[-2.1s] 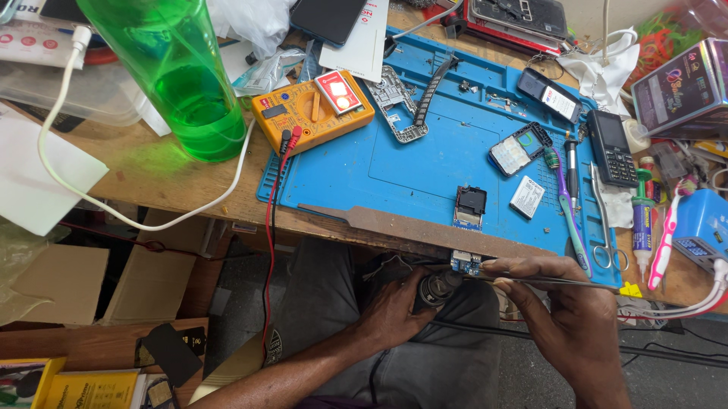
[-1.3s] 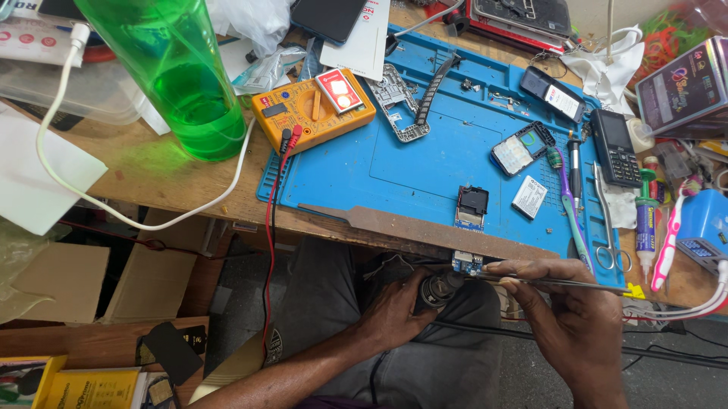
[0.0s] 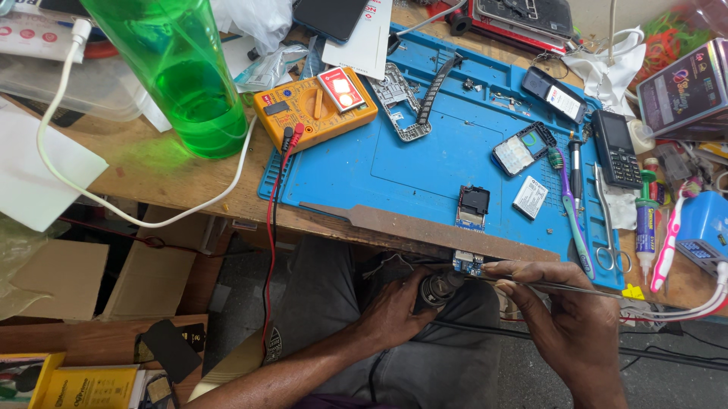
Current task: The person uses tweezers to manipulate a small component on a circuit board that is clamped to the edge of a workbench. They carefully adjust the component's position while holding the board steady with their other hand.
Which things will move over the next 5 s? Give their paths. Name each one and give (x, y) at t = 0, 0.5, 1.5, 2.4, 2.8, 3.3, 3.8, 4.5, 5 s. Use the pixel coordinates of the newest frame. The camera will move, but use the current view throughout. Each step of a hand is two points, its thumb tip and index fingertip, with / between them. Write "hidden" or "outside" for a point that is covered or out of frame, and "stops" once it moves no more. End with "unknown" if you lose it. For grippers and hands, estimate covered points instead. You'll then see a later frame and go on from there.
long metal tweezers: (546, 285) (549, 282) (538, 289) (563, 290) (552, 287) (550, 287) (551, 288) (553, 288) (595, 291)
right hand: (512, 286)/(523, 271) (513, 285)/(524, 267) (504, 288)/(513, 271) (528, 287)/(546, 277) (517, 282)/(532, 271) (514, 283)/(528, 273) (516, 283)/(527, 272) (515, 282)/(528, 274) (557, 286)/(587, 277)

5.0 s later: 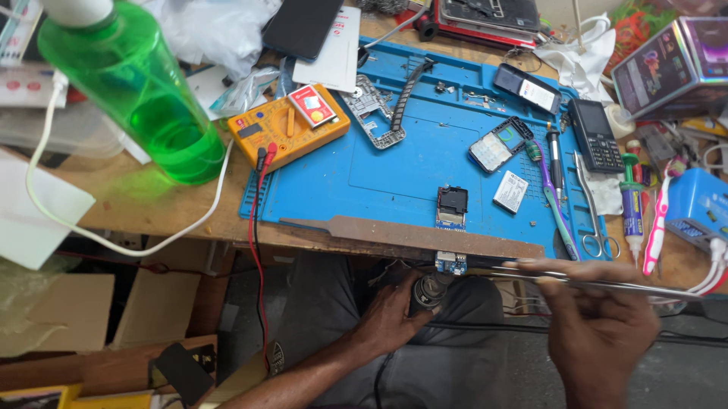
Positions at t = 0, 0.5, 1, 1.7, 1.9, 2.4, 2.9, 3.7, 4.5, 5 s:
long metal tweezers: (580, 282) (583, 313) (563, 310) (536, 284) (530, 284) (541, 292) (543, 301) (530, 292) (528, 291) (557, 295)
hot air gun handpiece: (429, 292) (420, 297) (421, 295) (425, 294) (426, 295) (423, 296) (425, 307) (423, 306) (424, 309) (415, 320)
left hand: (435, 314)/(428, 276) (438, 313)/(427, 279) (440, 310)/(424, 287) (442, 309)/(428, 286) (443, 309)/(428, 281) (440, 308)/(429, 281) (428, 326)/(419, 291) (426, 319)/(422, 284) (425, 328)/(418, 292) (420, 334)/(406, 315)
right hand: (544, 279)/(571, 268) (556, 314)/(563, 301) (534, 309)/(536, 292) (507, 280)/(509, 268) (503, 282)/(507, 271) (510, 289)/(518, 277) (504, 298)/(518, 283) (493, 290)/(503, 277) (491, 290)/(502, 277) (531, 294)/(549, 287)

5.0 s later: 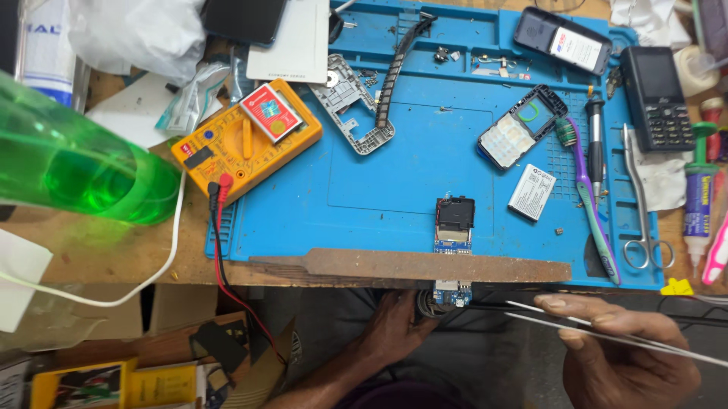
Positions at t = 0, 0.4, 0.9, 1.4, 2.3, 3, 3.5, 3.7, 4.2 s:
long metal tweezers: (610, 334) (560, 354) (541, 345) (562, 322) (567, 316) (567, 314) (570, 321) stops
hot air gun handpiece: (430, 303) (420, 316) (419, 311) (416, 306) (441, 288) stops
left hand: (434, 319)/(421, 296) (426, 315)/(415, 287) (427, 316)/(420, 286) (427, 305)/(420, 291) (453, 302)/(445, 266) (450, 302)/(441, 260) (446, 308)/(437, 261) stops
right hand: (572, 325)/(600, 321) (540, 355)/(562, 332) (531, 364)/(538, 326) (516, 319)/(536, 299) (525, 308)/(547, 297) stops

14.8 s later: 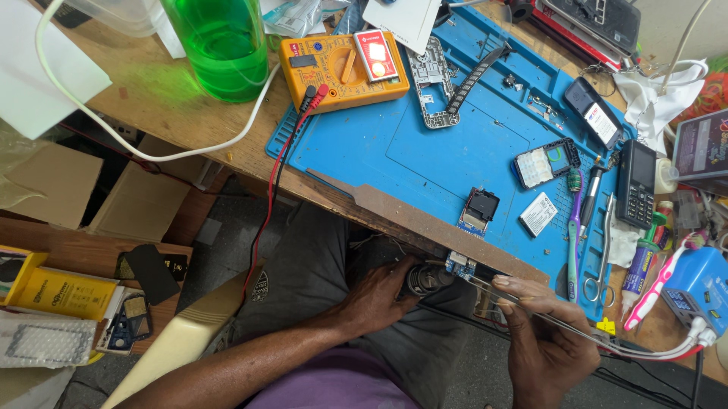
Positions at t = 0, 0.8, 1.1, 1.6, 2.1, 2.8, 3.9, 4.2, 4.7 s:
right hand: (507, 299)/(525, 300) (500, 303)/(516, 292) (498, 302)/(514, 291) (497, 300)/(510, 291) (494, 302)/(512, 289) (504, 301)/(527, 295) (503, 301)/(523, 293) (523, 301)/(547, 307) (510, 305)/(531, 301)

